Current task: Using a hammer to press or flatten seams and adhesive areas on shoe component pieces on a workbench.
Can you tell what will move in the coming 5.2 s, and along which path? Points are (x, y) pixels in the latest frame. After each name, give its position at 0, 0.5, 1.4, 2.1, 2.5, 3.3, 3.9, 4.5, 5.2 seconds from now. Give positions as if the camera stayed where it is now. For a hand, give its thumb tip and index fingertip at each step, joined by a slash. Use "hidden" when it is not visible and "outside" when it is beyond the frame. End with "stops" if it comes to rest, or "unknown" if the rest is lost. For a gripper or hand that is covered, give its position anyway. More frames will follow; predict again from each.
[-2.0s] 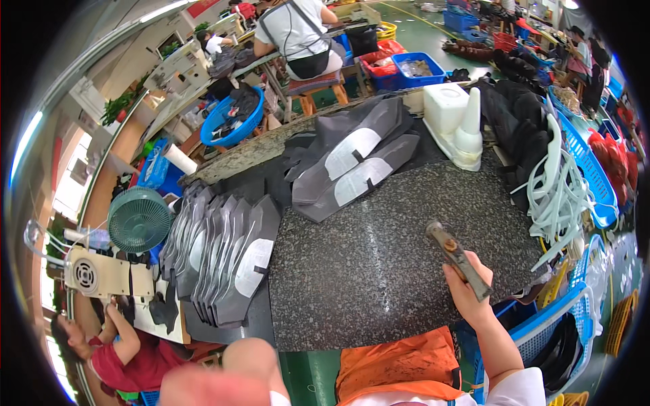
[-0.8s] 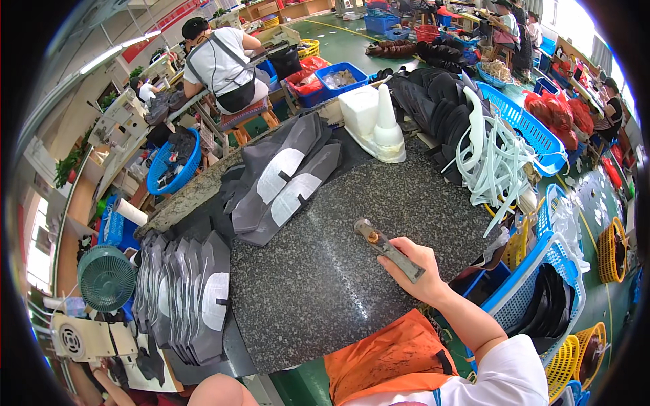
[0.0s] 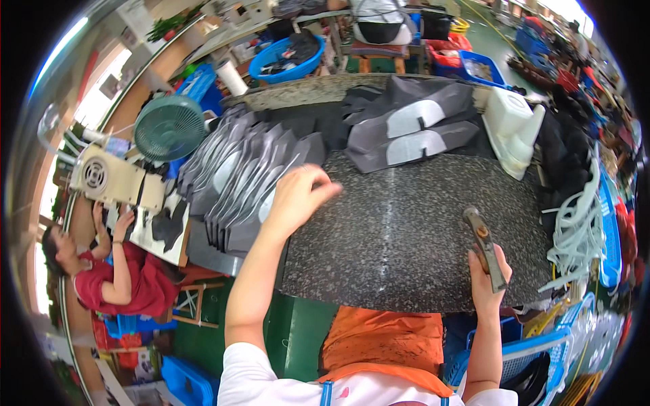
metal hammer with wooden handle: (485, 250) (455, 263) (434, 288) (486, 292) (476, 290) (491, 280) (489, 278) (464, 297) (427, 302)
gray shoe piece with white patch: (272, 201) (337, 282) (351, 295) (415, 293) (413, 298) (445, 290) (451, 289) (434, 294) (415, 301)
gray shoe piece with white patch: hidden (339, 242) (309, 202) (292, 198) stops
left hand: (330, 193)/(320, 190) (371, 272)/(363, 265) (333, 228)/(328, 224) (442, 279)/(450, 275) (425, 288)/(433, 280) (450, 274)/(447, 265) (436, 280)/(445, 276) (415, 287)/(420, 282) (380, 298)/(382, 292)
right hand: (469, 254)/(478, 246) (439, 269)/(450, 257) (419, 292)/(426, 283) (481, 301)/(491, 297) (472, 296)/(484, 293) (486, 284)/(496, 283) (478, 289)/(483, 278) (457, 296)/(470, 295) (424, 306)/(437, 301)

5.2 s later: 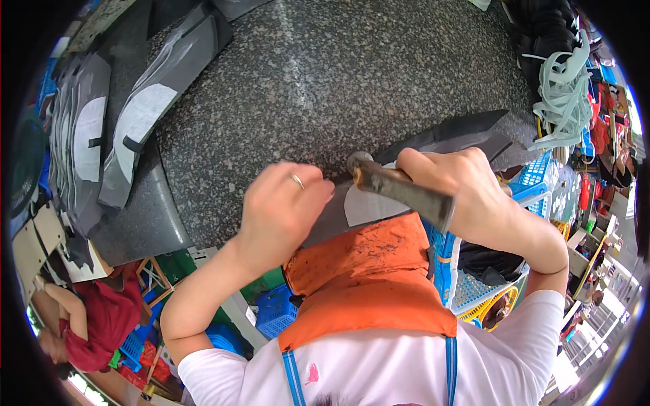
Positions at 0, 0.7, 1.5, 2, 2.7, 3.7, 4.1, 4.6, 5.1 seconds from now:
metal hammer with wooden handle: (399, 189) (417, 181) (445, 143) (495, 123) (353, 110) (471, 160) (458, 148) (429, 184) (486, 156)
gray shoe piece with white patch: (384, 195) (436, 149) (429, 153) outside stops
gray shoe piece with white patch: (144, 115) (144, 115) (144, 115) (144, 115) (254, 198) (366, 190) (366, 192) (373, 207) (425, 171)
gray shoe piece with white patch: hidden hidden hidden hidden (231, 160) (330, 72) stops
left hand: (325, 196)/(325, 190) (338, 184)/(350, 168) (359, 208)/(359, 156) outside (328, 185)/(334, 151) (399, 151)/(409, 141) (384, 163)/(395, 151) (379, 183)/(378, 175) (411, 157)/(420, 140)
right hand: (396, 194)/(415, 184) (414, 185)/(426, 172) (420, 154)/(432, 140) (471, 126)/(473, 122) (354, 138)/(358, 105) (467, 176)/(475, 167) (451, 165)/(464, 155) (435, 179)/(450, 170) (479, 159)/(491, 157)

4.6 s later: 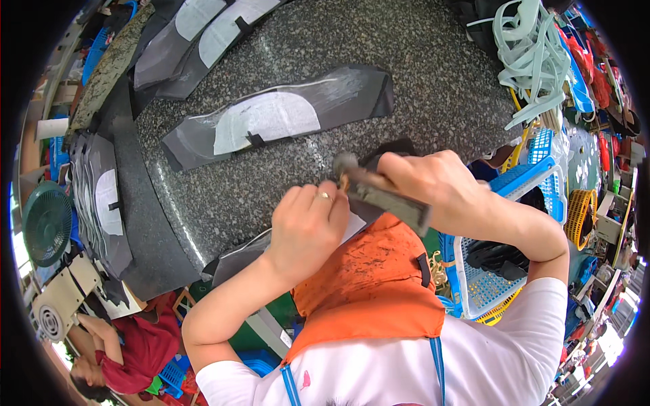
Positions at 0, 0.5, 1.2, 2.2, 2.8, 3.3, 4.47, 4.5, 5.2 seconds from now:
metal hammer with wooden handle: (382, 195) (444, 148) (428, 155) (377, 195) (348, 207) (321, 225) (412, 109) (437, 100) (467, 75)
gray shoe piece with white patch: (327, 228) (373, 184) (380, 177) (364, 190) (359, 192) (364, 189) (361, 183) (365, 183) (211, 10)
gray shoe piece with white patch: (266, 120) (266, 120) (266, 120) (266, 120) (266, 120) (266, 120) (266, 120) (266, 120) (260, 196)
left hand: (338, 204)/(332, 198) (365, 172)/(369, 153) (360, 160)/(367, 147) (323, 192)/(325, 187) (290, 221)/(290, 215) (278, 238)/(267, 231) (333, 234)/(321, 192) (343, 228)/(333, 182) (346, 174)/(334, 152)
right hand: (389, 188)/(402, 175) (436, 154)/(451, 147) (428, 155)/(443, 148) (372, 189)/(395, 179) (346, 219)/(354, 204) (313, 232)/(339, 216) (378, 135)/(375, 117) (398, 122)/(400, 106) (433, 89)/(433, 80)

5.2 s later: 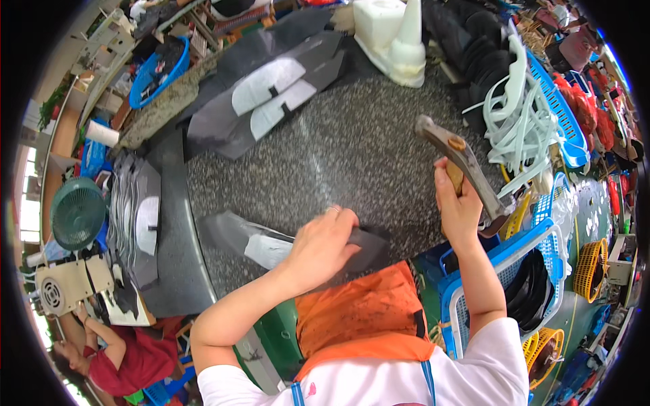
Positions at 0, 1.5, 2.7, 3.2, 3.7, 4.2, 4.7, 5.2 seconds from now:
metal hammer with wooden handle: (459, 160) (407, 246) (390, 236) (382, 240) (424, 218) (408, 232) (415, 235) (383, 252)
gray shoe piece with white patch: (284, 252) (302, 272) (313, 273) (313, 282) (353, 256) (359, 256) (368, 247) (350, 258)
left hand: (358, 243)/(350, 224) (341, 252)/(343, 249) (342, 246)/(349, 235) (339, 260)/(340, 256) (363, 227)/(359, 219) (346, 248)/(349, 237) (348, 241)/(352, 228) (327, 253)/(327, 246)
right hand: (431, 174)/(432, 166) (413, 250)/(421, 239) (403, 241)/(409, 231) (386, 243)/(395, 235) (418, 221)/(430, 216) (406, 235)/(417, 226) (406, 232)/(412, 222) (380, 248)/(386, 239)

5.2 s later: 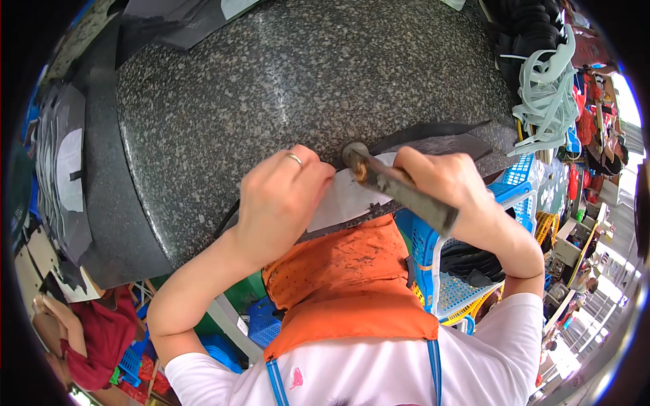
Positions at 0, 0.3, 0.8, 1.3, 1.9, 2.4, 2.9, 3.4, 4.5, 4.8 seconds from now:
metal hammer with wooden handle: (400, 189) (380, 189) (328, 231) (287, 249) (296, 200) (481, 123) (460, 105) (288, 159) (413, 158) (440, 130)
gray shoe piece with white patch: (357, 193) (338, 207) (328, 214) (322, 208) (328, 200) hidden hidden hidden hidden hidden
gray shoe piece with white patch: hidden hidden hidden hidden hidden hidden (92, 154) (199, 241) (260, 222) (309, 223)
stack of gray shoe pieces: (61, 171) (61, 171) (61, 171) (61, 171) (61, 171) (61, 171) (55, 175) (91, 187) stops
left hand: (318, 181)/(324, 173) (296, 197)/(299, 189) (260, 226)/(263, 219) (246, 238)/(243, 232) (268, 247)/(253, 223) unknown
right hand: (397, 183)/(406, 172) (366, 200)/(383, 187) (322, 221)/(346, 209) (288, 236)/(313, 219) (288, 202)/(303, 184) (450, 120)/(453, 109) (434, 109)/(440, 95) (276, 161)/(262, 134) (382, 174)/(392, 154) (414, 142)/(420, 132)

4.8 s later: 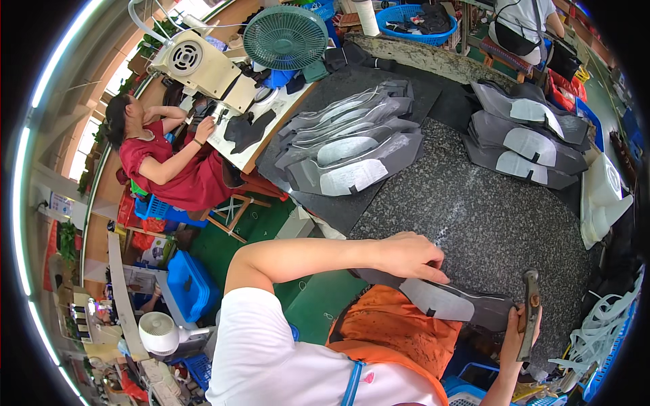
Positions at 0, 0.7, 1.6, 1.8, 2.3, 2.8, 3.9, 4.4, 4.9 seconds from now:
metal hammer with wooden handle: (529, 313) (526, 319) (512, 317) (505, 313) (492, 309) (518, 317) (516, 324) (499, 337) (515, 320)
gray shoe piece with white patch: (437, 299) (445, 302) (439, 279) (445, 288) (442, 296) (475, 303) stops
left hand: (441, 282)/(431, 272) (489, 311)/(493, 296) (477, 290)/(488, 292) (470, 285)/(483, 283) (461, 292)/(468, 286) (480, 291)/(486, 286) (479, 278)/(485, 277) (484, 280)/(489, 277) (470, 281)/(492, 280)
right hand: (512, 310)/(519, 307) (510, 316)/(518, 313) (507, 320)/(517, 318) (505, 322)/(515, 316) (499, 307)/(507, 309) (515, 316)/(523, 316) (510, 325)/(520, 323) (498, 336)/(507, 337) (515, 317)/(521, 315)

